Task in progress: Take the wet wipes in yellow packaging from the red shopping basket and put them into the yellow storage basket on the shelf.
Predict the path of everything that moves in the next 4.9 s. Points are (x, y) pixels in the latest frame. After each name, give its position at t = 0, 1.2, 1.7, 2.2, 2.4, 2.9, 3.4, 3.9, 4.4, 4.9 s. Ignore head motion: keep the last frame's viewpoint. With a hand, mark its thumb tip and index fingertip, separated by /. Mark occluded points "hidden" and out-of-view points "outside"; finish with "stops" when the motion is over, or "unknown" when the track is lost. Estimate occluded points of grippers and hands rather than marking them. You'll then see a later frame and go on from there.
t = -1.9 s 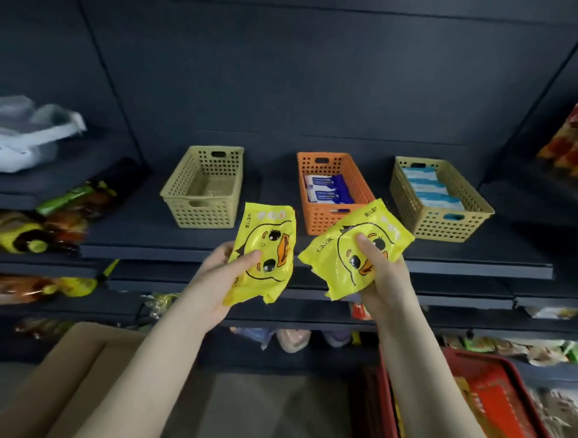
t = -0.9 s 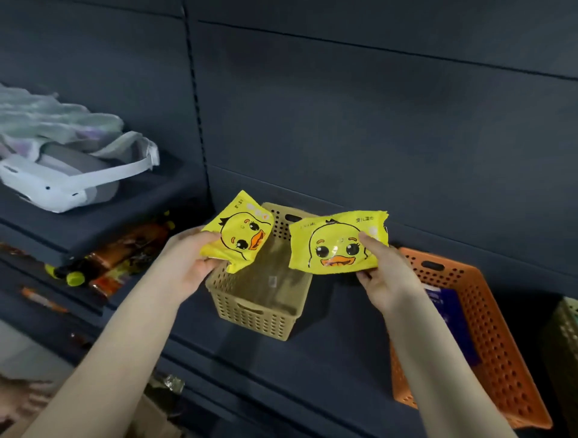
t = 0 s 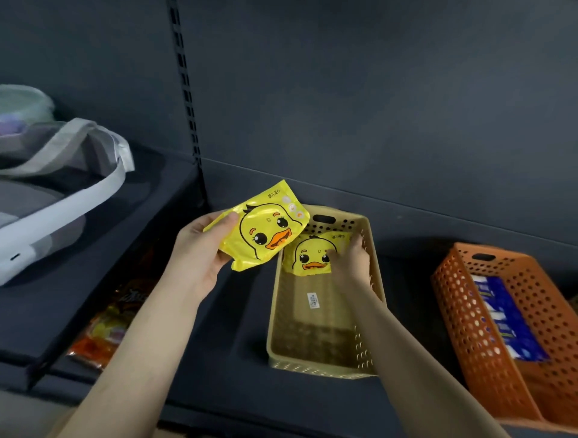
yellow duck wet wipes pack: (261, 226) (312, 296) (310, 302) (320, 303) stops
left hand: (234, 214)/(238, 211) (293, 231)/(290, 207) (292, 232)/(289, 208) (311, 227)/(308, 206) (424, 275)/(421, 251) outside outside outside outside outside
right hand: (331, 250)/(355, 231) (328, 290)/(346, 279) (306, 308)/(324, 273) (386, 276)/(397, 242) (566, 377)/outside outside outside outside outside outside

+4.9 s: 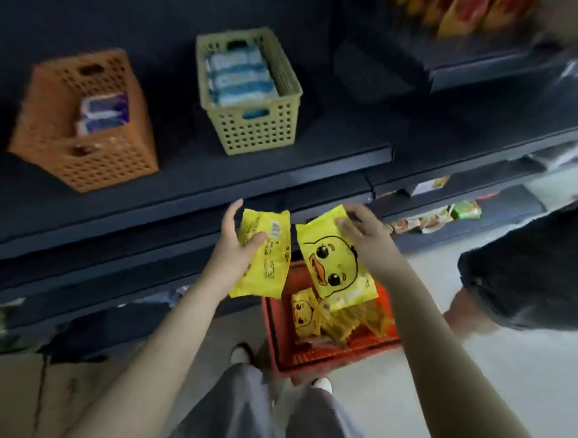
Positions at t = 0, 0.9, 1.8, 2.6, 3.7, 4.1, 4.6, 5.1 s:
yellow duck wet wipes pack: (335, 259) outside outside outside outside stops
yellow duck wet wipes pack: (263, 254) outside outside outside outside outside outside outside
left hand: (269, 231)/(250, 200) outside outside outside outside outside outside outside
right hand: (340, 219)/(335, 213) outside outside outside outside outside outside outside

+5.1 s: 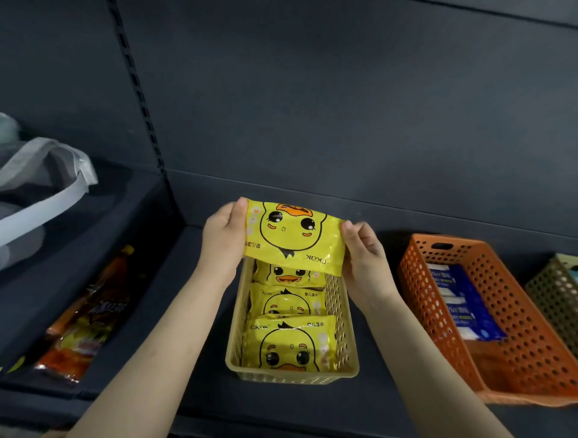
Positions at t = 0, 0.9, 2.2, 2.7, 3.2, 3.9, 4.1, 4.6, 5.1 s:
yellow duck wet wipes pack: (294, 237) (306, 251) (293, 270) stops
left hand: (243, 196)/(259, 207) (269, 215)/(276, 208) (300, 223)/(304, 209) outside outside outside outside outside outside
right hand: (342, 225)/(338, 237) (301, 261)/(311, 259) (391, 273)/(396, 256) outside outside outside outside outside outside

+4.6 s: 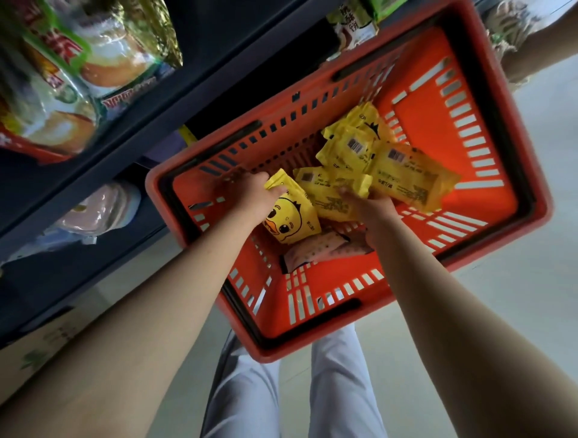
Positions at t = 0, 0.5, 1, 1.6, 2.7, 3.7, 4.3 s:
yellow duck wet wipes pack: (289, 209) (287, 272) hidden hidden hidden hidden hidden

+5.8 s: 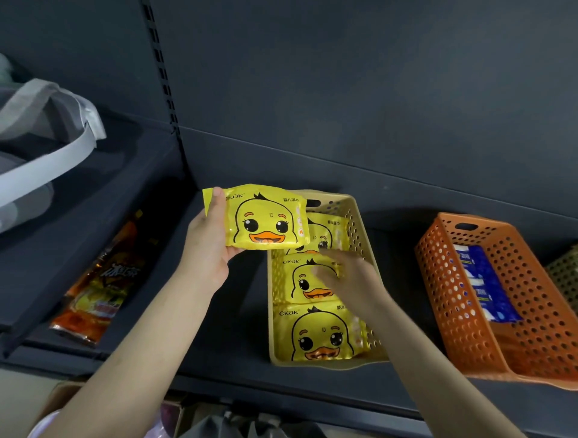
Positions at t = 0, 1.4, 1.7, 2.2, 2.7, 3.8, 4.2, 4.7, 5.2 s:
yellow duck wet wipes pack: (261, 218) (303, 226) (303, 224) (310, 225) stops
left hand: (219, 186)/(236, 193) (275, 207)/(272, 199) (277, 203)/(277, 199) (419, 229)/(412, 202) outside outside outside outside outside
right hand: (312, 266)/(318, 244) (297, 231)/(306, 208) (306, 224)/(317, 201) (543, 292)/(548, 267) outside outside outside outside outside

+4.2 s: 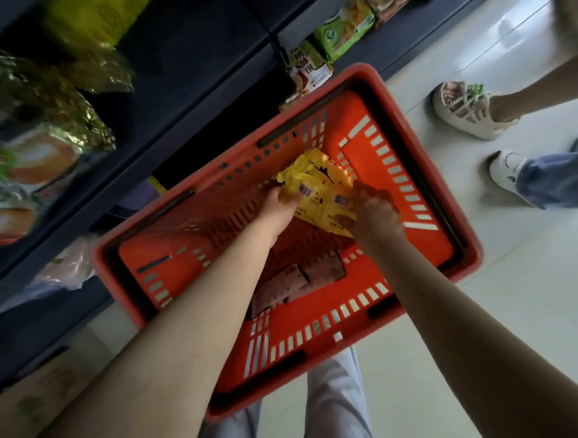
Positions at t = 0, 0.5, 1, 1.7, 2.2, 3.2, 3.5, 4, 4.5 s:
yellow duck wet wipes pack: (343, 210) (367, 232) hidden hidden hidden hidden hidden hidden hidden
yellow duck wet wipes pack: (305, 193) (279, 214) hidden hidden hidden hidden hidden hidden hidden
left hand: (303, 189)/(287, 186) (266, 201)/(254, 201) unknown
right hand: (335, 216)/(355, 186) (356, 225)/(379, 226) unknown

